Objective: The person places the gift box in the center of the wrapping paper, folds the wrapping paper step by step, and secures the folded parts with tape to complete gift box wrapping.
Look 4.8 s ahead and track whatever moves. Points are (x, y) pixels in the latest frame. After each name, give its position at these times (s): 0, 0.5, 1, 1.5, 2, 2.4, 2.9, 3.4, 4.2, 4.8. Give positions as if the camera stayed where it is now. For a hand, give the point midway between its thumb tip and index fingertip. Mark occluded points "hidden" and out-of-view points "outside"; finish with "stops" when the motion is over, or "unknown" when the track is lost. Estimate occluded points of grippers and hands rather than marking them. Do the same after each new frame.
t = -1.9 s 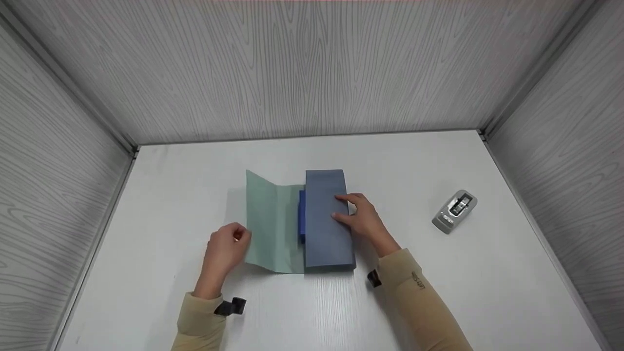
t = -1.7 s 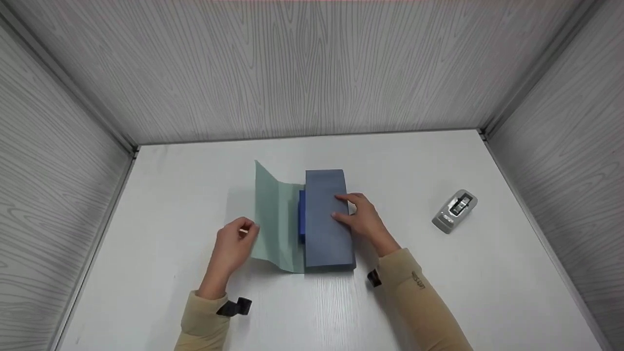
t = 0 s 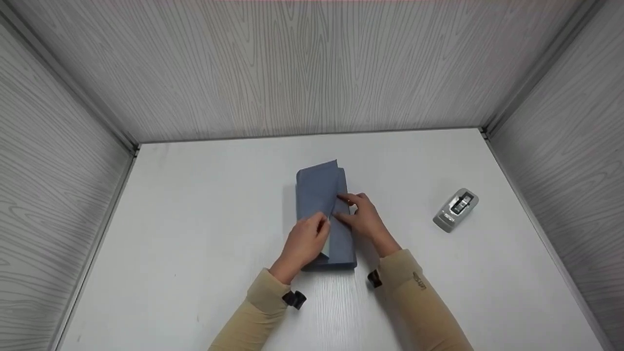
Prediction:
left hand: (325, 221) (326, 221) (327, 222) (331, 222) (320, 220) (315, 213) stops

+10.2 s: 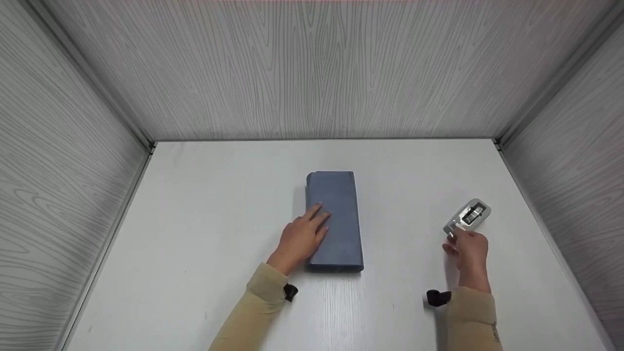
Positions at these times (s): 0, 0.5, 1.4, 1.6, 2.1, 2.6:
piece of clear tape: (456, 229) (455, 232) (456, 233) (456, 233) (421, 230) (380, 215)
right hand: (454, 226) (449, 232) (452, 235) (452, 237) (417, 229) (377, 217)

